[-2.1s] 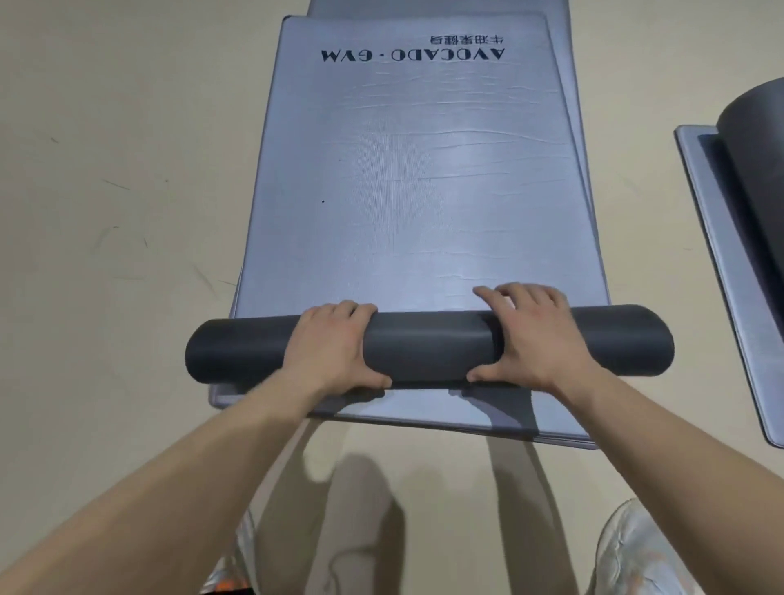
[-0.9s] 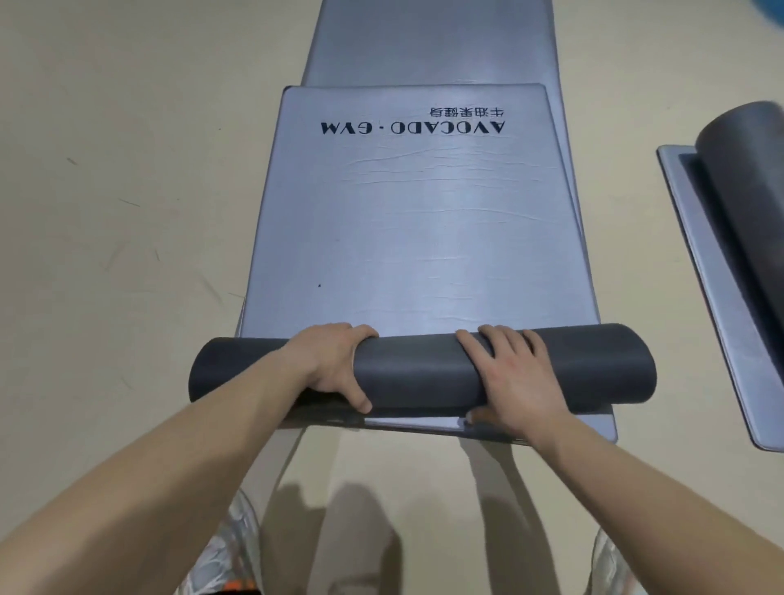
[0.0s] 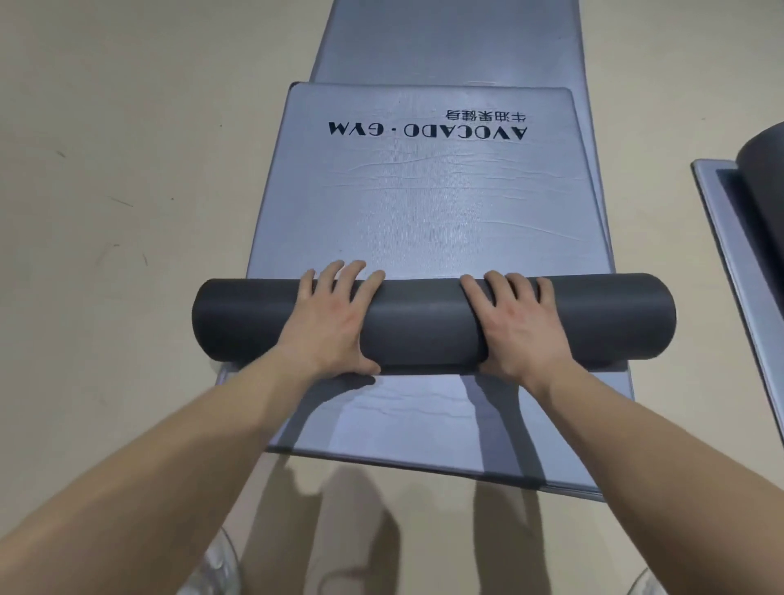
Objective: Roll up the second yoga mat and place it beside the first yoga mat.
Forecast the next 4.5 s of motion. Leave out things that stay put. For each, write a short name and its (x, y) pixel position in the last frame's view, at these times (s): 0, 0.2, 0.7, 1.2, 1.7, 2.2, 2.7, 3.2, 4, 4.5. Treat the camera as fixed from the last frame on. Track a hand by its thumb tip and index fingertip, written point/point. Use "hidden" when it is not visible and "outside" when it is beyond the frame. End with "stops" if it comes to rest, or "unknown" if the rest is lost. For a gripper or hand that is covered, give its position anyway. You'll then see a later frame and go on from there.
gray-blue yoga mat with black underside: (429, 307) (429, 325) (431, 366) (432, 327) (433, 379) (434, 327) (437, 402) (438, 346) (450, 365) (492, 366)
left hand: (380, 373)/(372, 274) (375, 395)/(377, 307) (385, 435)/(375, 326) (371, 398)/(365, 292) (368, 446)/(378, 346) (383, 378)/(380, 274) (377, 471)/(381, 366) (402, 389)/(385, 285) (411, 427)/(376, 354) (505, 429)/(438, 378)
right hand: (484, 378)/(475, 283) (482, 398)/(471, 307) (478, 443)/(466, 335) (480, 385)/(473, 288) (488, 458)/(480, 340) (472, 401)/(477, 292) (484, 471)/(478, 358) (460, 420)/(482, 308) (505, 398)/(464, 298) (543, 361)/(564, 368)

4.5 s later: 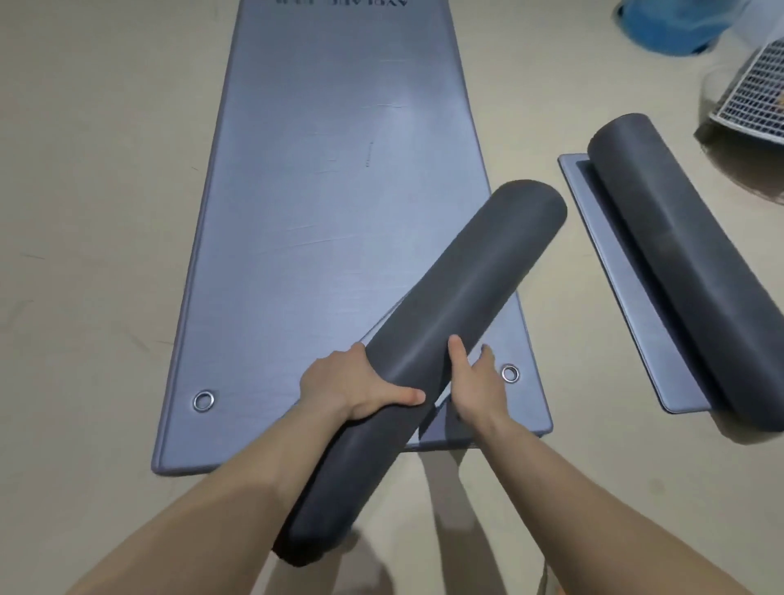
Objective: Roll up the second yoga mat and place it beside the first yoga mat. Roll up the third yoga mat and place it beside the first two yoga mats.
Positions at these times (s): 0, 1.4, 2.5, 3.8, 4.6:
gray-blue yoga mat with black underside: (419, 350) (603, 295) (630, 268) stops
gray-blue yoga mat with black underside: (347, 172) (347, 172) (358, 175) (361, 238) (367, 316)
left hand: (425, 396)/(372, 367) (656, 236)/(612, 197) (332, 462)/(335, 433) (286, 391)/(300, 385) (321, 416)/(303, 375)
right hand: (450, 336)/(473, 340) (634, 279)/(685, 255) (466, 427)/(461, 413) (444, 373)/(450, 364) (407, 405)/(433, 373)

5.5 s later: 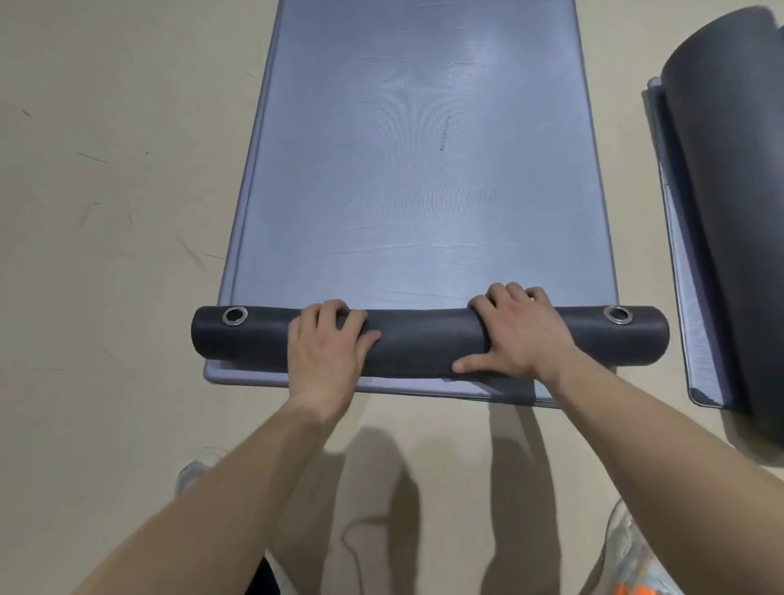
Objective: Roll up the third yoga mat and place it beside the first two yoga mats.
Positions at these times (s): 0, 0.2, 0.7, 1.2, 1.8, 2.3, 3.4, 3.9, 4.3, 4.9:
gray-blue yoga mat with black underside: (423, 307) (424, 304) (422, 289) (426, 325) (431, 291) (426, 282) (425, 269) (430, 293) (430, 299) (431, 271)
left hand: (377, 338)/(354, 323) (379, 373)/(354, 314) (385, 344)/(370, 290) (389, 373)/(375, 334) (404, 321)/(374, 274) (380, 335)/(381, 279) (387, 330)/(378, 252) (376, 358)/(383, 291) (394, 365)/(382, 290) (386, 331)/(384, 257)
right hand: (452, 366)/(481, 314) (452, 354)/(477, 306) (453, 351)/(478, 293) (478, 382)/(482, 328) (458, 360)/(480, 281) (473, 339)/(471, 272) (476, 331)/(480, 249) (483, 356)/(472, 282) (479, 361)/(474, 281) (475, 327)/(471, 268)

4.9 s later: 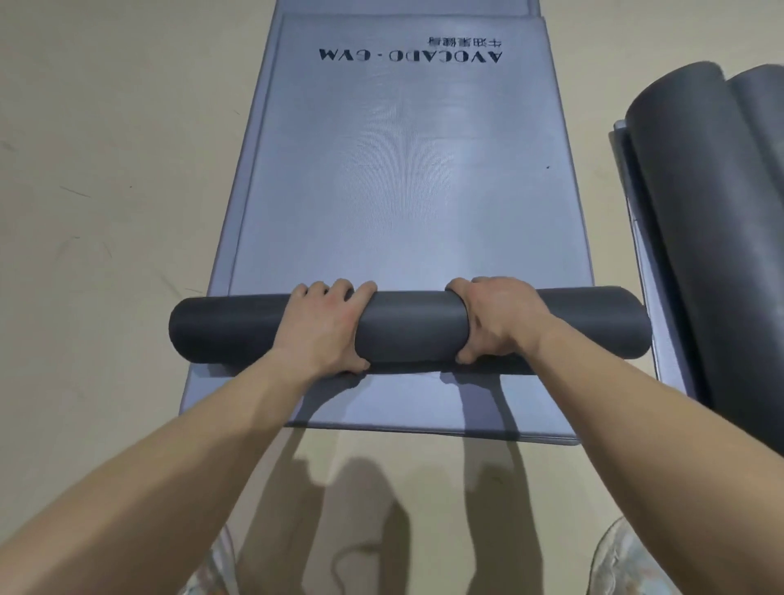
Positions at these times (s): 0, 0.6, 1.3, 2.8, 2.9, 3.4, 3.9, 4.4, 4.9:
gray-blue yoga mat with black underside: (412, 307) (413, 341) (415, 357) (424, 341) (429, 330) (425, 288) (425, 347) (425, 300) (423, 368)
left hand: (367, 367)/(365, 293) (364, 425)/(361, 318) (351, 421)/(364, 348) (369, 396)/(371, 312) (381, 393)/(380, 293) (384, 349)/(380, 253) (381, 396)/(385, 302) (399, 349)/(392, 251) (397, 414)/(390, 330)
right hand: (456, 363)/(451, 303) (454, 405)/(444, 308) (473, 424)/(456, 342) (485, 415)/(488, 313) (486, 392)/(480, 291) (473, 341)/(465, 253) (487, 429)/(484, 314) (478, 359)/(484, 263) (480, 441)/(488, 326)

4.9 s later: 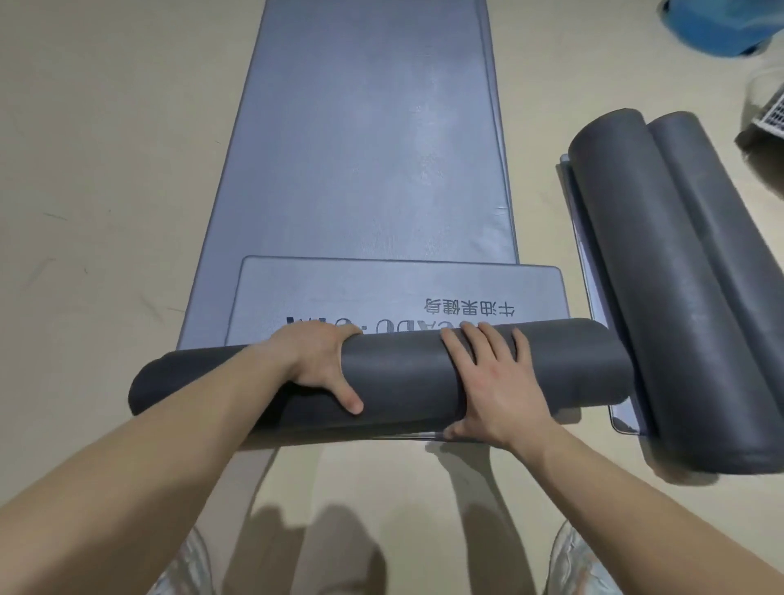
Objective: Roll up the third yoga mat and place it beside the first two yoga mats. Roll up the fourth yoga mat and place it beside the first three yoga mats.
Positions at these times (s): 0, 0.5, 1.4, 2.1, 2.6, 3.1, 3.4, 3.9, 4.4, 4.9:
gray-blue yoga mat with black underside: (392, 377) (386, 327) (429, 348) (576, 289) (602, 273) stops
gray-blue yoga mat with black underside: (365, 147) (365, 147) (365, 147) (365, 147) (365, 147) (377, 180) (363, 195) (362, 196) (364, 207) (365, 279)
left hand: (367, 418)/(361, 343) (352, 351)/(342, 266) (444, 370)/(405, 348) (597, 303)/(563, 309) (581, 323)/(542, 313) (323, 449)/(318, 415) (291, 443)/(298, 406) (271, 416)/(288, 392) (269, 414)/(277, 414) (288, 374)/(292, 373)
right hand: (443, 441)/(448, 337) (435, 386)/(434, 285) (464, 334)/(465, 329) (584, 268)/(616, 245) (601, 291)/(627, 267) (427, 411)/(425, 396) (441, 439)/(429, 405) (439, 402)/(438, 398) (451, 400)/(451, 410) (425, 416)/(444, 384)

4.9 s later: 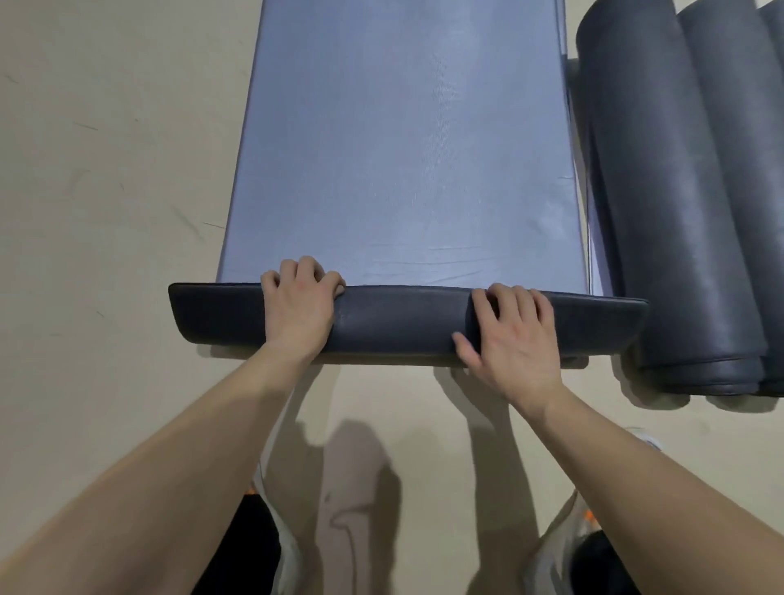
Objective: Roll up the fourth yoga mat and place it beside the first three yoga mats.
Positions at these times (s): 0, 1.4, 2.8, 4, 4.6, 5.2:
gray-blue yoga mat with black underside: (404, 196) (404, 290) (406, 308) (404, 270) (405, 310) (409, 287)
left hand: (329, 287)/(332, 287) (357, 316)/(315, 310) (361, 366)/(366, 306) (372, 319)/(360, 237) (368, 372)/(375, 309) (381, 332)/(373, 257)
right hand: (467, 332)/(488, 302) (451, 302)/(491, 299) (459, 371)/(457, 303) (452, 316)/(445, 244) (456, 374)/(453, 300) (452, 330)/(452, 263)

